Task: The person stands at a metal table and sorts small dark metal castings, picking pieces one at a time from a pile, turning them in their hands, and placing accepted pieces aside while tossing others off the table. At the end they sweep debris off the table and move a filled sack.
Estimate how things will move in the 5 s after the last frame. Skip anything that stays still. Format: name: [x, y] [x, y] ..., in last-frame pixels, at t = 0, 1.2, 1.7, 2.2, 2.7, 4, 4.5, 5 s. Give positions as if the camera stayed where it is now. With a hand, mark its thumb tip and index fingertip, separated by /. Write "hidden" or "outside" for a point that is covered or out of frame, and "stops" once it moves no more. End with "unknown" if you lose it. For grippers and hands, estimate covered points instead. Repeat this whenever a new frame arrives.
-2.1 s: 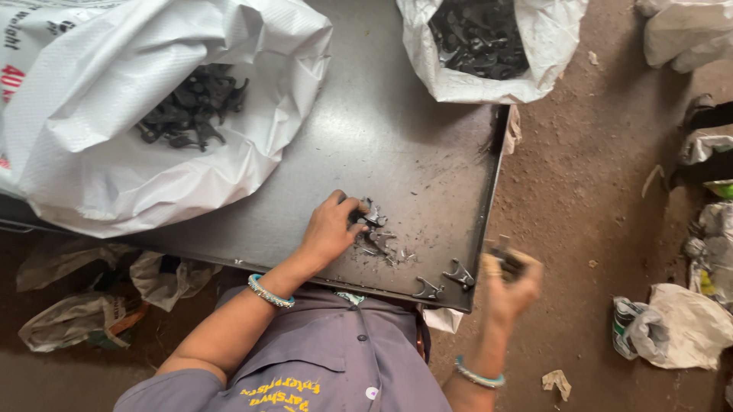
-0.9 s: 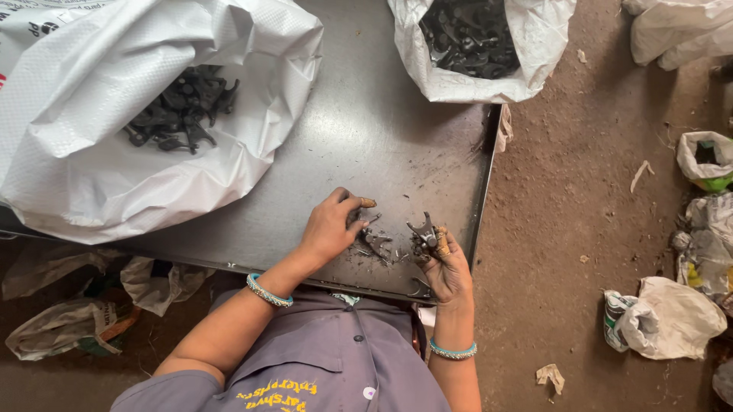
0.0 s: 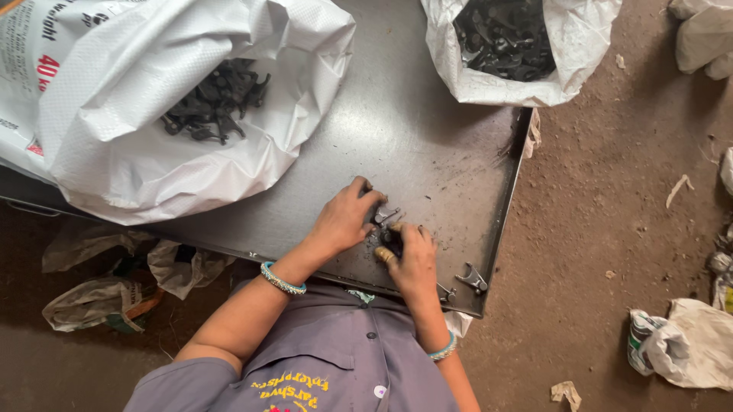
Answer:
large white sack with orange print, holding castings: [183, 103] [183, 103] [183, 103] [183, 103] [183, 103] [183, 103] [183, 103] [204, 58]
small dark forked metal casting: [391, 237] [412, 227] [531, 286] hidden hidden hidden hidden hidden
small dark forked metal casting: [472, 279] [472, 279] [472, 279] [473, 279] [447, 272] [540, 307] hidden hidden
small dark forked metal casting: [446, 294] [446, 294] [446, 294] [446, 294] [433, 268] hidden hidden hidden
left hand: [373, 227]/[384, 199] [395, 219]/[400, 219] [406, 236]/[412, 233] [400, 247]/[402, 240] [436, 277]/[437, 254] [249, 151]/[236, 132] [151, 182]/[31, 214] [166, 119]/[59, 144]
right hand: [380, 248]/[398, 228] [399, 246]/[428, 225] [504, 275]/[525, 279] [464, 295]/[485, 274] [433, 280]/[460, 262] [523, 292]/[540, 295] [434, 182]/[453, 166] [282, 13]/outside

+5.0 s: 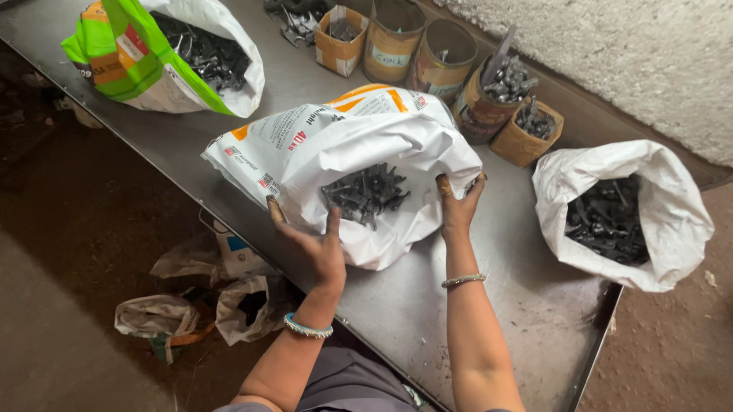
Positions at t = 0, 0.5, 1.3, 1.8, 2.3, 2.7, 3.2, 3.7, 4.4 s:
large white sack with orange print, holding castings: [355, 172] [362, 177] [349, 212] [358, 224] [359, 231] [371, 230] [386, 227] [437, 218] [467, 297]
left hand: [342, 207]/[272, 200] [313, 168]/[328, 188] [232, 209]/[213, 202] [296, 193]/[318, 194] [265, 201]/[281, 217] [297, 257]/[267, 218] [347, 195]/[318, 181] [378, 157]/[348, 143] [391, 228]/[380, 195]
right hand: [436, 166]/[480, 156] [454, 161]/[419, 160] [491, 216]/[491, 201] [423, 213]/[404, 210] [472, 229]/[448, 243] [459, 265]/[504, 246] [439, 264]/[471, 234] [524, 263]/[541, 217] [543, 388]/[560, 336]

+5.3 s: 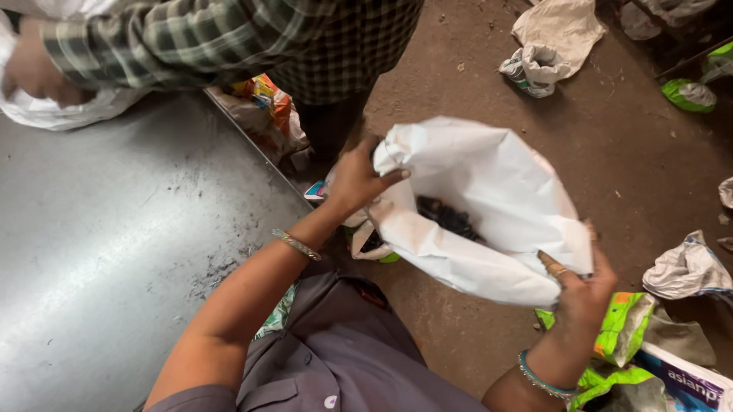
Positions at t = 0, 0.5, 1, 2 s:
large white sack with orange print, holding castings: [481, 215] [438, 235] [457, 246] [373, 268]
left hand: [409, 175]/[384, 136] [361, 228]/[355, 182] [349, 281]/[348, 239] [322, 260]/[310, 232]
right hand: [553, 262]/[577, 226] [472, 256]/[485, 247] [446, 254]/[453, 259] [404, 194]/[404, 193]

